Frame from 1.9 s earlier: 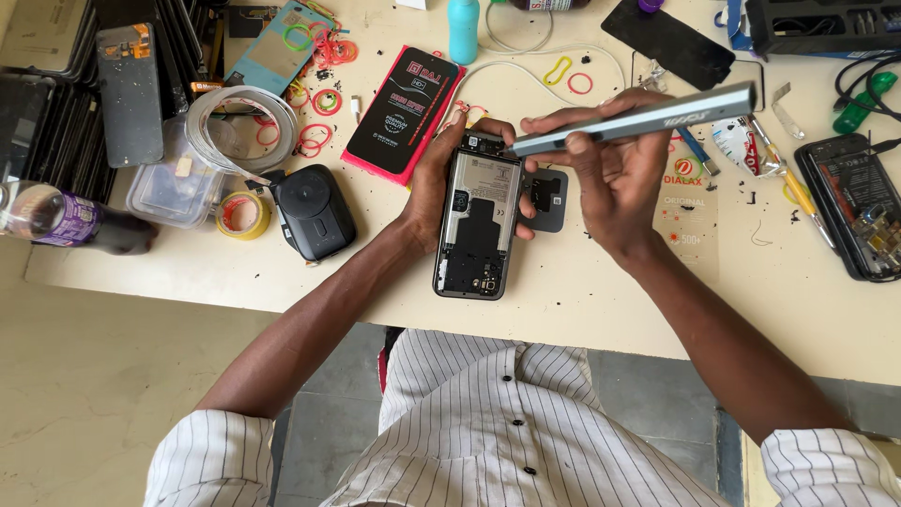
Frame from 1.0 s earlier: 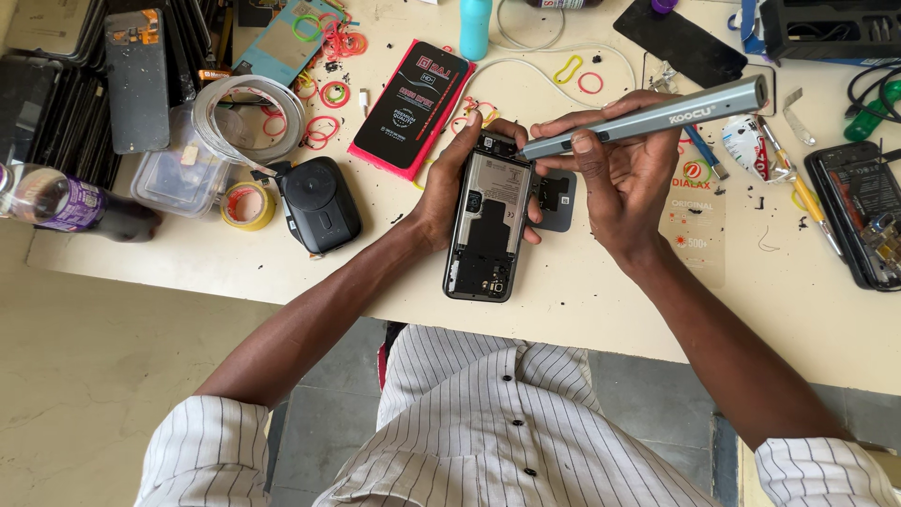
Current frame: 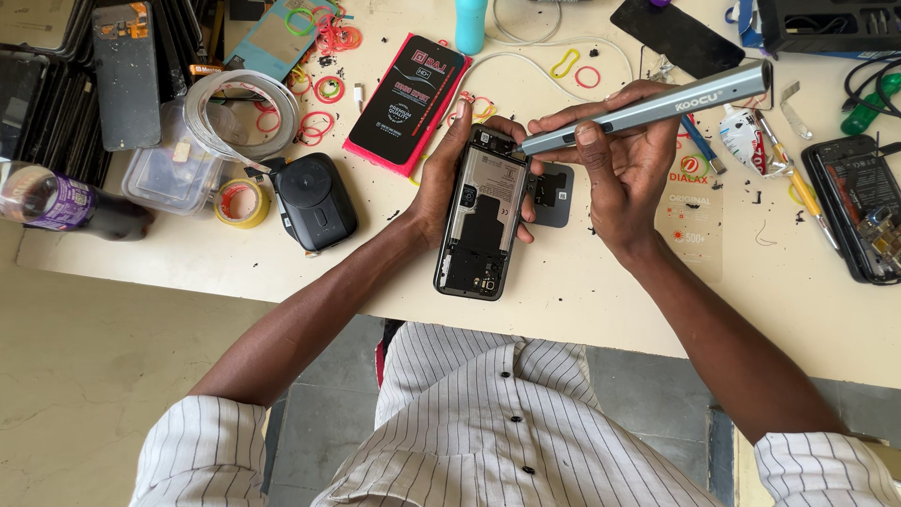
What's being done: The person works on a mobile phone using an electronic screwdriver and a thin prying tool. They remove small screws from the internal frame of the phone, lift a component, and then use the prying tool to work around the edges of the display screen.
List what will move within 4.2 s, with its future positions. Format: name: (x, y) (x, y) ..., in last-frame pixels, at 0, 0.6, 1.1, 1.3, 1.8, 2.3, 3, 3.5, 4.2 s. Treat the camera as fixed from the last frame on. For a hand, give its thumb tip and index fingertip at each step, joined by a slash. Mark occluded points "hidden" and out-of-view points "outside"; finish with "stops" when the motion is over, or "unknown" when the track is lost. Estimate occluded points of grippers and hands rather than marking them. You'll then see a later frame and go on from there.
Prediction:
opened smartphone with exposed internals: (481, 214) (483, 214) (482, 215) (482, 215) (483, 214) (484, 214) (486, 220) (488, 231) (458, 199)
silver Koocu electric screwdriver: (645, 111) (646, 116) (648, 114) (647, 115) (650, 116) (576, 109) (555, 100) stops
left hand: (455, 103)/(523, 145) (454, 100)/(522, 143) (447, 100)/(524, 143) (445, 101)/(524, 144) (447, 102)/(526, 143) (449, 101)/(526, 142) (461, 111)/(540, 130) (478, 129)/(543, 129) (438, 94)/(502, 115)
right hand: (587, 125)/(613, 112) (587, 129)/(615, 114) (587, 129)/(616, 113) (587, 129)/(616, 113) (589, 130)/(618, 114) (574, 145)/(581, 119) (519, 170)/(523, 155) (527, 173)/(536, 163) (584, 127)/(557, 123)

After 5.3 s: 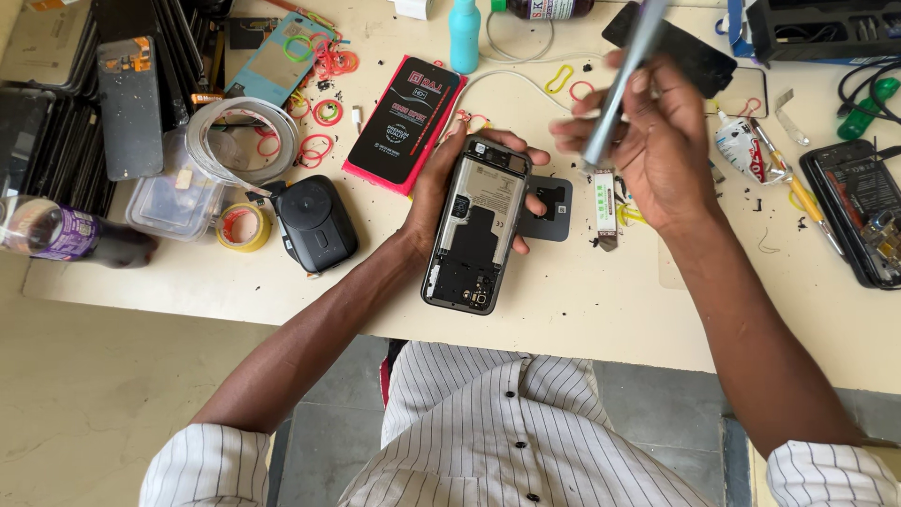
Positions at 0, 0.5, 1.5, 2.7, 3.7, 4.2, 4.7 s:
silver Koocu electric screwdriver: (626, 76) (642, 103) (646, 116) (642, 124) (647, 128) (646, 130) (655, 93)
left hand: (454, 119)/(521, 147) (475, 129)/(514, 166) (483, 132)/(520, 163) (479, 133)/(519, 163) stops
right hand: (639, 79)/(612, 67) (585, 124)/(604, 110) (584, 135)/(607, 120) (580, 141)/(605, 129) (584, 145)/(607, 130) (583, 148)/(606, 134) (604, 121)/(620, 87)

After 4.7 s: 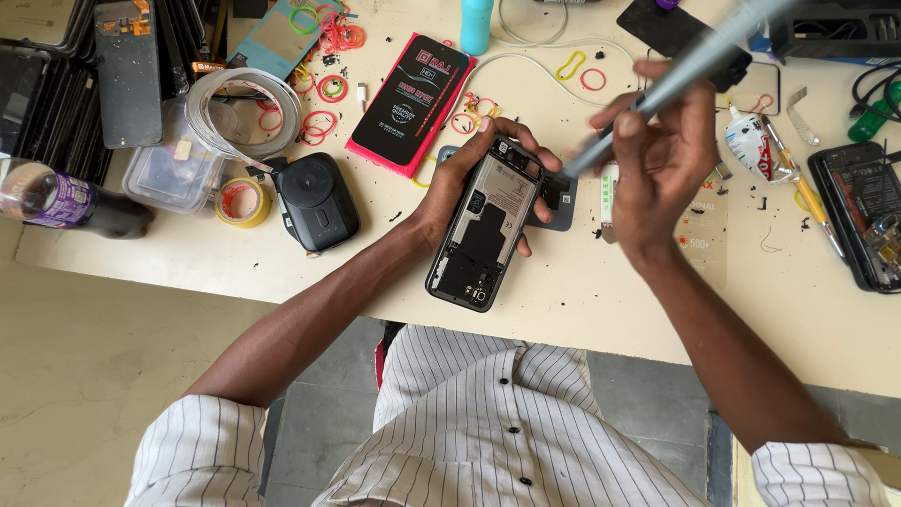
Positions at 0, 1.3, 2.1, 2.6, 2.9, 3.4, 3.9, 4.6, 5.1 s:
opened smartphone with exposed internals: (484, 224) (487, 242) (466, 203) (466, 198) (473, 201) (473, 201) (475, 202) (474, 209) (476, 214)
silver Koocu electric screwdriver: (673, 82) (547, 104) (547, 104) (547, 104) (547, 104) (571, 126) (581, 79) (569, 78) (675, 61)
left hand: (482, 118)/(529, 148) (501, 131)/(550, 164) (457, 99)/(514, 105) (447, 99)/(507, 109) (457, 99)/(521, 112) (456, 99)/(521, 113) (460, 100)/(521, 116) (468, 105)/(529, 139) (475, 110)/(530, 140)
right hand: (617, 110)/(636, 74) (526, 175)/(531, 152) (553, 172)/(560, 154) (546, 183)/(547, 168) (546, 169)/(559, 161) (582, 167)/(599, 134) (594, 121)/(589, 108) (587, 119)/(567, 88) (658, 70)/(657, 46)

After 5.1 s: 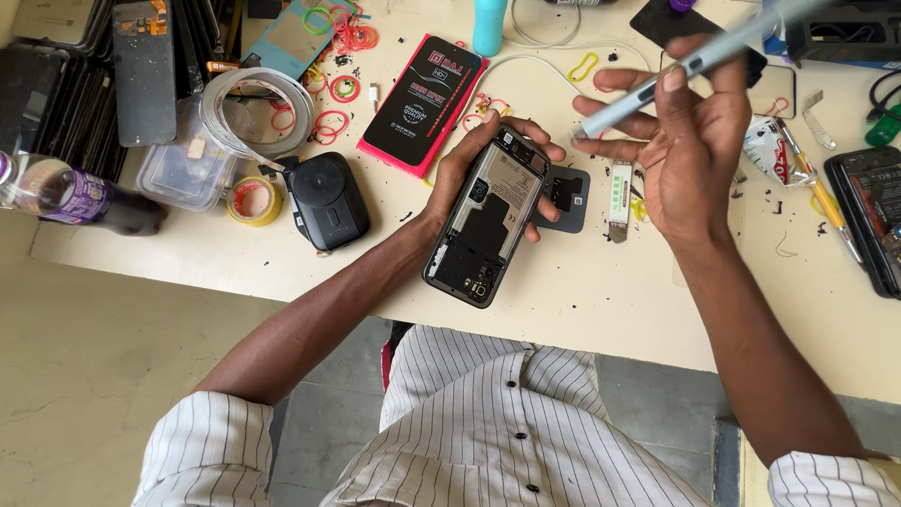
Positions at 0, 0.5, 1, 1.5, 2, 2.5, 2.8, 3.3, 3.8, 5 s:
silver Koocu electric screwdriver: (693, 65) (684, 99) (680, 111) (683, 111) (685, 110) (683, 110) (683, 112) (682, 120) (683, 119) (661, 68)
left hand: (486, 113)/(542, 143) (502, 122)/(538, 161) (508, 124)/(537, 163) (504, 121)/(537, 165) (503, 122)/(538, 166) (502, 124)/(538, 165) (503, 124)/(537, 165) (503, 122)/(537, 164) (503, 124)/(539, 163) (505, 122)/(551, 160)
right hand: (675, 74)/(673, 49) (622, 116)/(638, 100) (610, 131)/(633, 113) (615, 126)/(634, 117) (614, 126)/(633, 117) (612, 129)/(631, 117) (612, 129)/(632, 117) (612, 133)/(634, 122) (612, 134)/(635, 122) (643, 90)/(652, 52)

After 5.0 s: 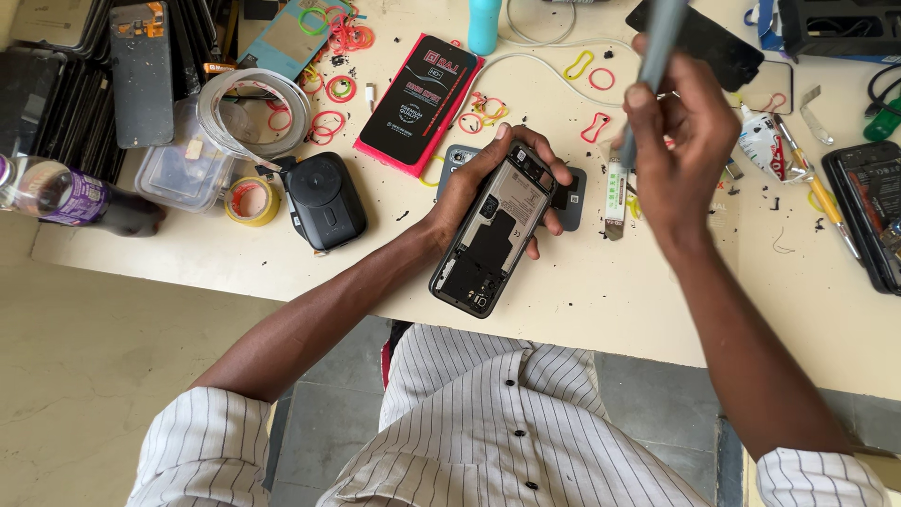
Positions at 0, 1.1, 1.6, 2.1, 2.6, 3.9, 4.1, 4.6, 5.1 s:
opened smartphone with exposed internals: (493, 231) (491, 243) (484, 250) (484, 250) (464, 198) (490, 223) stops
silver Koocu electric screwdriver: (653, 68) (559, 104) (559, 104) (559, 104) (559, 104) (669, 75) (673, 89) (652, 110) (649, 112)
left hand: (498, 123)/(545, 160) (507, 132)/(564, 172) (493, 134)/(555, 198) (513, 146)/(561, 218) (457, 101)/(511, 100) (483, 115)/(532, 156) (488, 119)/(529, 157) (495, 126)/(532, 152) (500, 126)/(551, 154)
right hand: (636, 90)/(644, 52) (532, 169)/(536, 157) (546, 175)/(553, 170) (547, 189)/(561, 172) (556, 184)/(559, 172) (662, 74)/(678, 50) (625, 102)/(650, 83) (594, 121)/(621, 111) (589, 124)/(618, 115)

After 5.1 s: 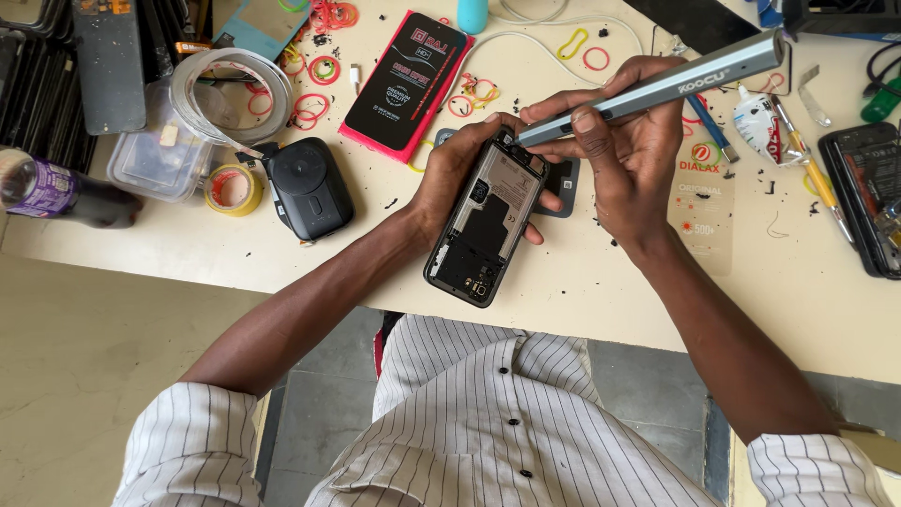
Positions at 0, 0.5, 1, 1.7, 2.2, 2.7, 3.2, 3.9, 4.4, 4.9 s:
opened smartphone with exposed internals: (487, 217) (486, 220) (485, 220) (486, 219) (487, 219) (487, 220) (487, 218) (488, 223) (484, 231) (485, 238)
silver Koocu electric screwdriver: (649, 93) (652, 96) (655, 98) (658, 104) (657, 104) (657, 108) (618, 45) (563, 87) stops
left hand: (492, 111)/(545, 140) (488, 114)/(533, 138) (487, 112)/(529, 142) (487, 112)/(534, 139) (487, 110)/(536, 139) (487, 110)/(536, 139) (485, 108)/(529, 149) (477, 103)/(544, 125) (488, 109)/(562, 133) (494, 121)/(564, 135)
right hand: (586, 106)/(616, 97) (592, 113)/(620, 96) (594, 110)/(623, 94) (588, 120)/(619, 96) (587, 116)/(621, 95) (590, 122)/(622, 102) (600, 83)/(618, 63) (522, 159)/(528, 141) (526, 174)/(535, 157) (533, 165)/(548, 160)

